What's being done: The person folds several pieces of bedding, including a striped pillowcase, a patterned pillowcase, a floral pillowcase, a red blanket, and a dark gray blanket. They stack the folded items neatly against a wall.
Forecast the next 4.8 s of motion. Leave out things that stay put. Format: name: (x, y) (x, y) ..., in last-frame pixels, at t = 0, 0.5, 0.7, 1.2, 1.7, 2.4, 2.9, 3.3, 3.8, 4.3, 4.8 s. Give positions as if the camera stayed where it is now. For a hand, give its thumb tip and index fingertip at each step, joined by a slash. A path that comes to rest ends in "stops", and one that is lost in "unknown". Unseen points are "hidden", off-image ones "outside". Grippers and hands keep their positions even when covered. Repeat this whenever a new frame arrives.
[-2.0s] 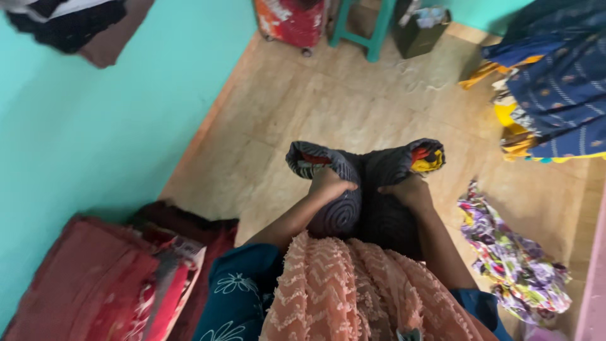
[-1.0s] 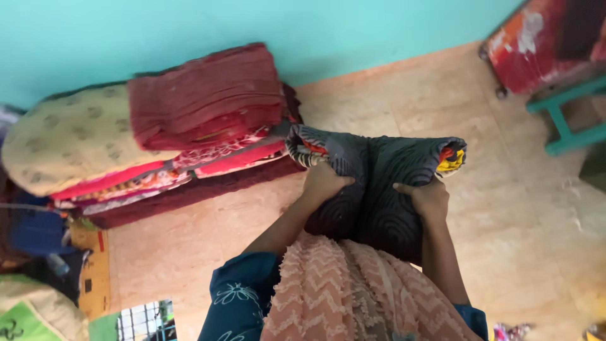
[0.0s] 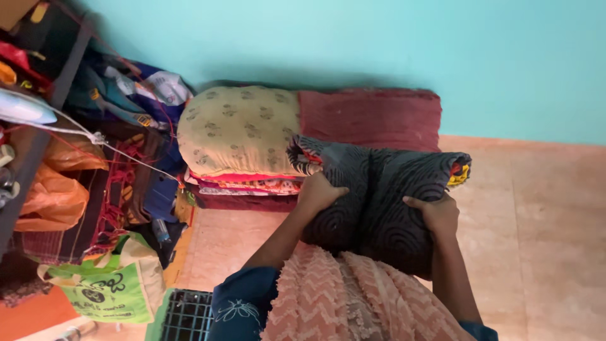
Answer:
dark gray patterned blanket: (374, 199) (346, 157) (330, 140) (295, 113) (288, 93) (304, 98) (335, 89) (335, 89) (335, 89) hidden hidden
left hand: (346, 192)/(322, 176) (307, 151)/(290, 147) (277, 131)/(262, 122) (241, 134)/(217, 123) (227, 117)/(206, 107) (248, 127)/(250, 111) (271, 128)/(274, 109) (333, 108)/(346, 82) (440, 188)/(474, 171) (466, 239)/(507, 238) (559, 326)/outside
right hand: (407, 200)/(429, 197) (386, 152)/(402, 150) (385, 137)/(404, 138) (353, 122)/(370, 132) (367, 93)/(379, 97) (377, 142)/(381, 144) (427, 173)/(429, 173) (480, 216)/(491, 216) (503, 318)/(517, 329) outside outside

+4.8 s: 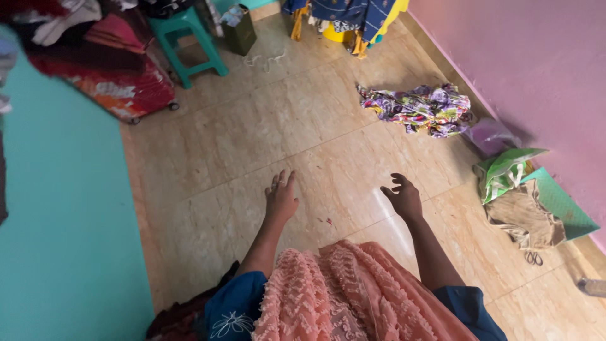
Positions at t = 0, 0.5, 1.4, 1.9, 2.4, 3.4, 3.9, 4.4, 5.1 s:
purple floral cloth: (419, 109) (419, 109) (419, 109) (419, 109) (419, 109) (407, 96) (419, 74) (409, 65) (377, 53)
left hand: (297, 201)/(293, 172) (348, 135)/(347, 106) (378, 88)/(382, 62) (380, 71)/(385, 57) (396, 84)/(400, 75) (394, 89)/(397, 83) (410, 57)/(409, 50) (399, 29)/(400, 22) (313, 43)/(311, 38)
right hand: (383, 191)/(394, 177) (412, 137)/(424, 126) (431, 99)/(439, 96) (424, 84)/(430, 82) (408, 102)/(412, 99) (404, 92)/(405, 90) (411, 55)/(410, 54) (404, 30)/(403, 16) (425, 27)/(428, 23)

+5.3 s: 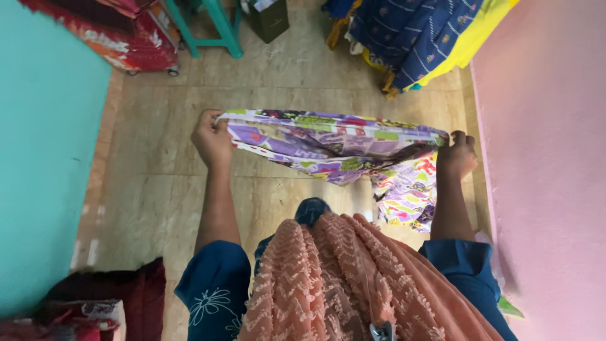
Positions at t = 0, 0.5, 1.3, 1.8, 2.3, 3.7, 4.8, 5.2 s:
purple floral cloth: (346, 152) (300, 130) (317, 168) (299, 177) (316, 188) (309, 133) (303, 167) (296, 138)
left hand: (224, 118)/(221, 114) (121, 151)/(122, 149) (282, 146)/(279, 137) (218, 131)/(216, 122) (285, 155)/(287, 142) (273, 104)/(276, 97) (277, 167)/(261, 150) (294, 167)/(297, 164)
right hand: (448, 137)/(453, 136) (402, 63)/(396, 63) (333, 144)/(327, 131) (350, 159)/(351, 157) (302, 171)/(310, 146) (323, 97)/(322, 77) (291, 108)/(289, 121) (308, 61)/(300, 70)

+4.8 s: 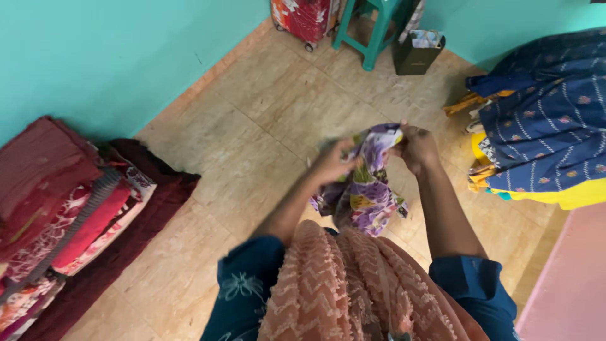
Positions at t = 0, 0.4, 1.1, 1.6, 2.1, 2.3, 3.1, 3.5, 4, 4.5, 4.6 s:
purple floral cloth: (367, 180) (379, 153) (357, 153) (379, 149) (389, 161) (391, 159) (386, 161) (387, 165) (386, 163) (390, 157) (387, 157)
left hand: (360, 161)/(353, 141) (370, 172)/(371, 172) (374, 92)/(374, 91) (375, 107)/(373, 90) (383, 129)/(384, 126) (382, 120)/(376, 120) (353, 113)/(349, 114) (377, 126)/(376, 125) (390, 133)/(391, 126) (329, 125)/(329, 116) (319, 124)/(318, 115)
right hand: (403, 123)/(393, 132) (452, 91)/(440, 95) (362, 162)/(377, 145) (418, 120)/(414, 122) (406, 133)/(409, 127) (424, 159)/(428, 145) (470, 170)/(463, 166) (465, 153)/(456, 151) (407, 139)/(406, 141) (475, 134)/(472, 136) (489, 137)/(486, 139)

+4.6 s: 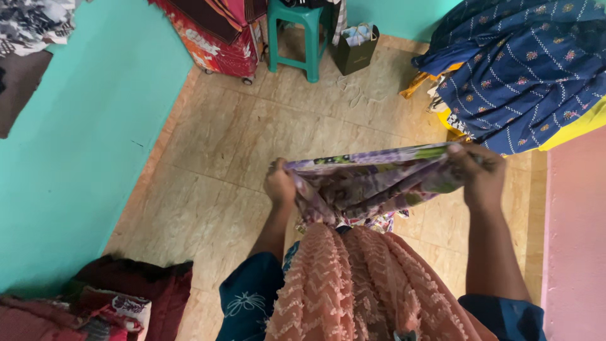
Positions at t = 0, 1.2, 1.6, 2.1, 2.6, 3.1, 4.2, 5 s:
purple floral cloth: (365, 188) (354, 210) (370, 193) (373, 184) (362, 208) (367, 194) (355, 197) (363, 204)
left hand: (288, 169)/(284, 162) (358, 178)/(359, 173) (343, 191)/(338, 182) (294, 170)/(290, 168) (371, 181)/(368, 174) (326, 183)/(328, 174) (318, 169)/(318, 170) (353, 172)/(350, 173)
right hand: (453, 148)/(451, 148) (359, 182)/(359, 177) (400, 158)/(400, 165) (476, 138)/(474, 150) (366, 190)/(365, 187) (411, 160)/(409, 164) (446, 157)/(445, 166) (393, 173)/(391, 169)

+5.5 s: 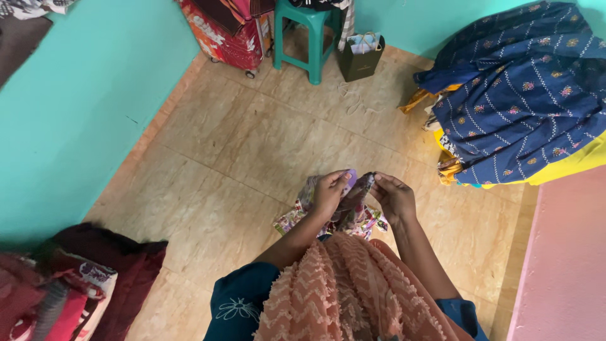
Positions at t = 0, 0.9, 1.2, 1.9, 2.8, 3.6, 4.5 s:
purple floral cloth: (348, 208) (341, 217) (337, 220) (335, 223) (331, 223) (326, 222) (323, 224)
left hand: (349, 175)/(350, 174) (348, 183)/(349, 179) (342, 183)/(345, 178) (344, 190)/(343, 181) (327, 188)/(330, 184) (322, 195)/(326, 193) (322, 195)/(326, 197)
right hand: (381, 177)/(378, 175) (360, 181)/(357, 179) (351, 184)/(350, 182) (350, 193)/(341, 186) (335, 193)/(338, 183) (331, 196)/(332, 193) (330, 197)/(332, 195)

